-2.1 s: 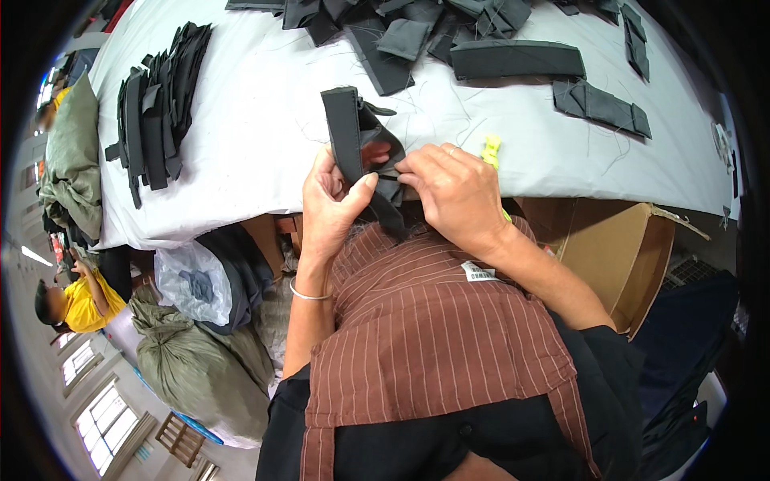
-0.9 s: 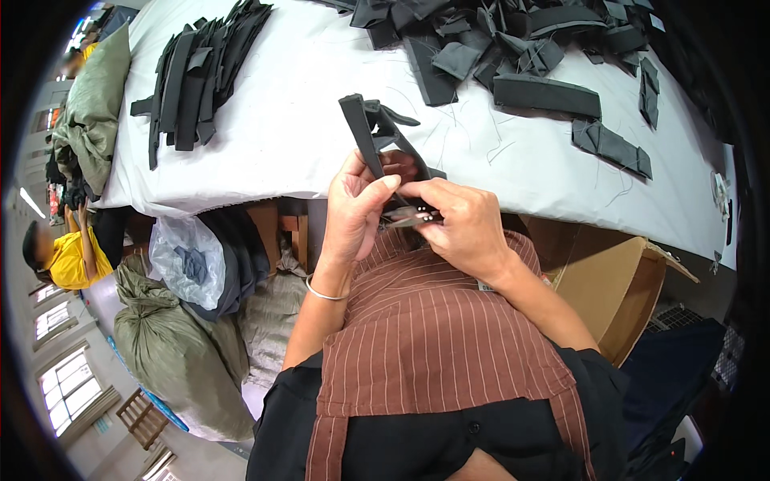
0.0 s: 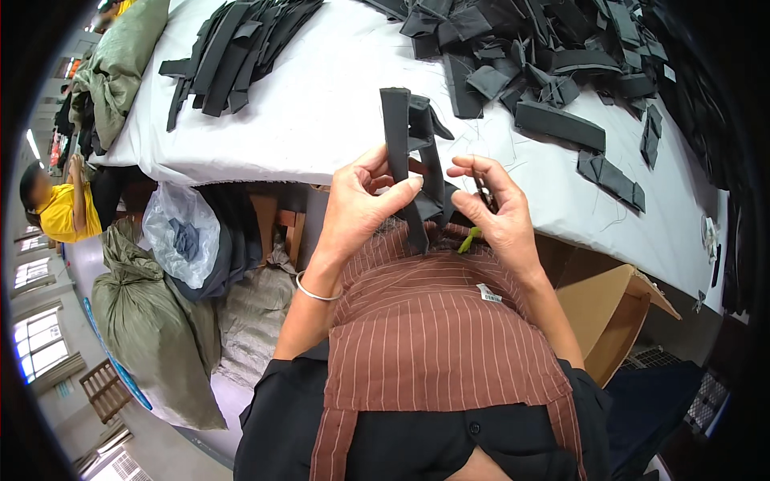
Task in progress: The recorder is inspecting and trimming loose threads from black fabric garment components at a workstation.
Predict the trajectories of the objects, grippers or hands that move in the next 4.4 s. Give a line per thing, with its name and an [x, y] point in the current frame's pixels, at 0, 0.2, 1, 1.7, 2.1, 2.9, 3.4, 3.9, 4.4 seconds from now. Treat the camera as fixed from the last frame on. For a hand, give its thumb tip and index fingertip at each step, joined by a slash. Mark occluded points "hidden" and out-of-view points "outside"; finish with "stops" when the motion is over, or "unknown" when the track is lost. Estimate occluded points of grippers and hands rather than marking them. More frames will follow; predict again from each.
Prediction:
black fabric strap: [409, 166] [416, 166] [419, 165] [412, 159] [398, 152] [411, 159] [413, 158] [414, 157] [419, 151]
thread snips with yellow-green cord: [484, 191] [471, 199] [471, 186] [478, 181] [519, 147] [450, 181] [479, 178] [498, 175] [470, 182]
left hand: [417, 180]/[414, 146] [424, 181]/[421, 148] [430, 169]/[421, 146] [420, 168]/[414, 145] [398, 155]/[397, 131] [426, 163]/[413, 146] [427, 163]/[413, 146] [430, 164]/[417, 147] [433, 161]/[419, 142]
right hand: [453, 194]/[455, 162] [440, 204]/[446, 160] [460, 191]/[466, 172] [477, 194]/[455, 175] [503, 152]/[499, 129] [457, 189]/[450, 170] [475, 191]/[454, 174] [498, 180]/[490, 160] [471, 183]/[470, 180]

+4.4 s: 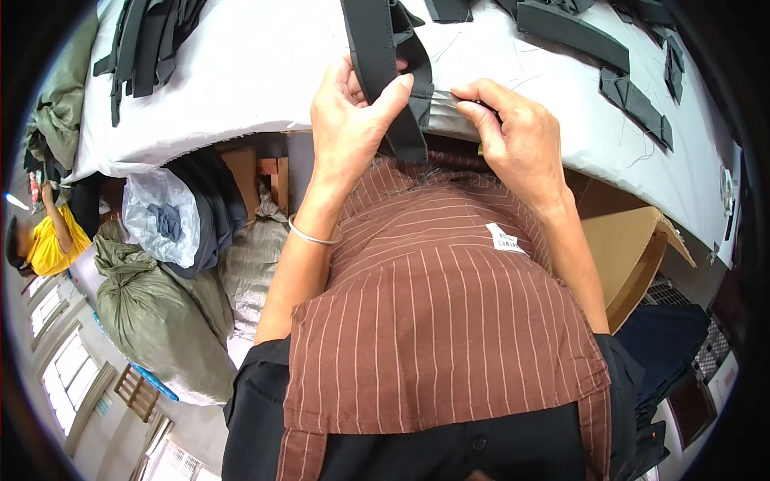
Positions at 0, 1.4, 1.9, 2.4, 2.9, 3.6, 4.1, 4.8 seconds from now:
black fabric strap: [387, 70] [384, 78] [381, 82] [267, 51] [148, 39] hidden hidden hidden
black fabric strap: [575, 34] [575, 34] [575, 34] [575, 34] [575, 34] [585, 51] [415, 37] [392, 73]
thread snips with yellow-green cord: [463, 102] [439, 108] [441, 106] [421, 180] [469, 121] [646, 125] [527, 49] [437, 48]
left hand: [408, 80]/[387, 58] [404, 89]/[384, 68] [396, 95]/[376, 70] [242, 43]/[263, 21] [153, 28]/[129, 31] [551, 70]/[573, 25] [458, 69]/[409, 34] [429, 97]/[380, 48]
right hand: [464, 104]/[463, 100] [454, 114]/[454, 104] [455, 115]/[454, 105] [435, 155]/[412, 143] [442, 123]/[432, 111] [633, 104]/[620, 89] [510, 61]/[522, 26] [454, 60]/[444, 31]

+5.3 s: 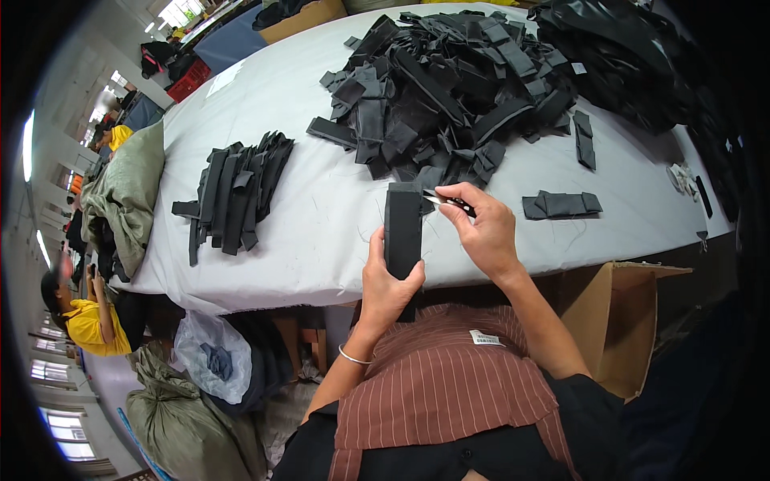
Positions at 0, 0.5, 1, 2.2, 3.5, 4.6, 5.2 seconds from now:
black fabric strap: [403, 240] [411, 238] [420, 228] [362, 211] [409, 209] [392, 187] [418, 208]
thread snips with yellow-green cord: [450, 202] [471, 202] [477, 233] [436, 245] [426, 177] [435, 228] [452, 173]
left hand: [419, 262]/[390, 225] [421, 269]/[396, 223] [389, 253]/[388, 207] [380, 242]/[375, 210] [409, 247]/[409, 210] [400, 231]/[388, 184] [417, 235]/[404, 217]
right hand: [443, 205]/[443, 192] [453, 211]/[451, 186] [453, 224]/[454, 229] [412, 251]/[419, 238] [430, 179]/[431, 170] [436, 225]/[417, 212] [428, 173]/[431, 189]

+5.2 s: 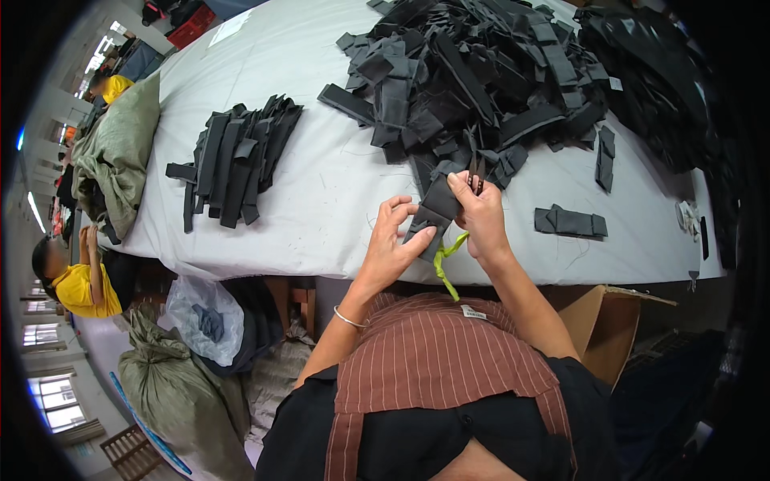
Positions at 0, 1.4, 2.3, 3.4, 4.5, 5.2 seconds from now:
black fabric strap: [436, 210] [413, 218] [420, 219] [422, 222] [421, 221] [424, 235]
thread snips with yellow-green cord: [476, 180] [445, 245] [446, 222] [448, 226] [432, 218] [450, 217]
left hand: [428, 233]/[418, 211] [414, 211]/[417, 197] [414, 231]/[405, 218] [415, 235]/[406, 220] [418, 233]/[408, 218] [429, 237]/[419, 218]
right hand: [451, 175]/[452, 193] [428, 244]/[425, 232] [441, 233]/[449, 219] [444, 231]/[449, 220] [430, 223]/[435, 211] [437, 219]/[438, 217]

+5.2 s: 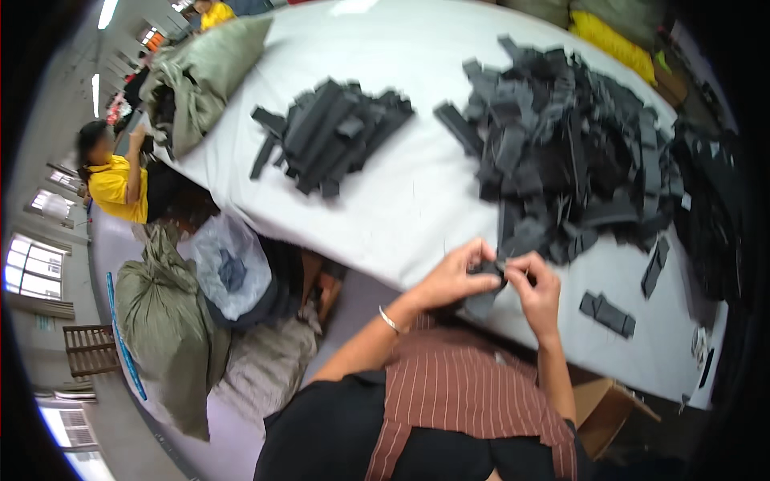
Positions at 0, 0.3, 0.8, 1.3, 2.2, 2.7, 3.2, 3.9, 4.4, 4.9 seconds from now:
black fabric strap: [491, 280] [496, 268] [490, 263] [480, 259] [465, 221] [429, 223] [405, 228] [411, 233] [416, 237] [444, 245]
thread snips with yellow-green cord: [520, 273] [521, 272] [511, 284] [499, 282] [491, 245] [453, 233] [422, 235] [430, 244] [442, 251] [479, 244]
left hand: [495, 284]/[491, 262] [493, 279]/[489, 260] [492, 254]/[480, 245] [473, 244]/[469, 247] [458, 214]/[451, 209] [422, 212]/[419, 209] [398, 226]/[399, 219] [401, 237]/[407, 225] [415, 244]/[417, 239] [427, 233]/[439, 246]
right hand: [508, 270]/[509, 268] [503, 269]/[504, 268] [487, 298]/[501, 264] [495, 281]/[480, 267] [468, 243]/[471, 250] [431, 237]/[435, 244] [405, 245]/[408, 251] [414, 253]/[421, 262] [425, 256]/[430, 260] [457, 241]/[462, 238]

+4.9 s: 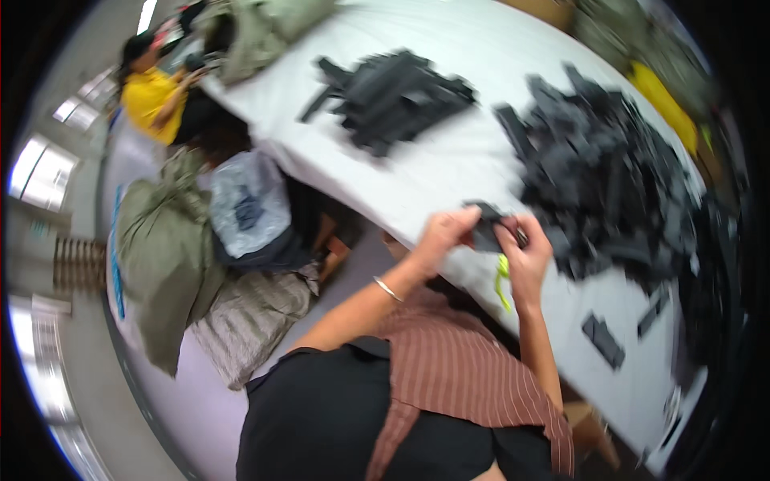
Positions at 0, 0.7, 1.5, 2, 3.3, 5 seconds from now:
black fabric strap: [486, 227] [498, 225] [524, 266] [498, 268] [495, 280] [498, 279]
thread snips with yellow-green cord: [517, 234] [525, 266] [568, 242] [560, 250] [545, 257] [540, 254]
left hand: [474, 211]/[480, 228] [492, 225]/[494, 227] [527, 255]/[528, 237] [505, 247]/[514, 222] [509, 234]/[514, 247] [512, 239]/[507, 254]
right hand: [499, 226]/[504, 225] [517, 266]/[521, 258] [556, 230]/[548, 239] [544, 239]/[549, 233] [529, 256]/[527, 237] [537, 255]/[542, 249]

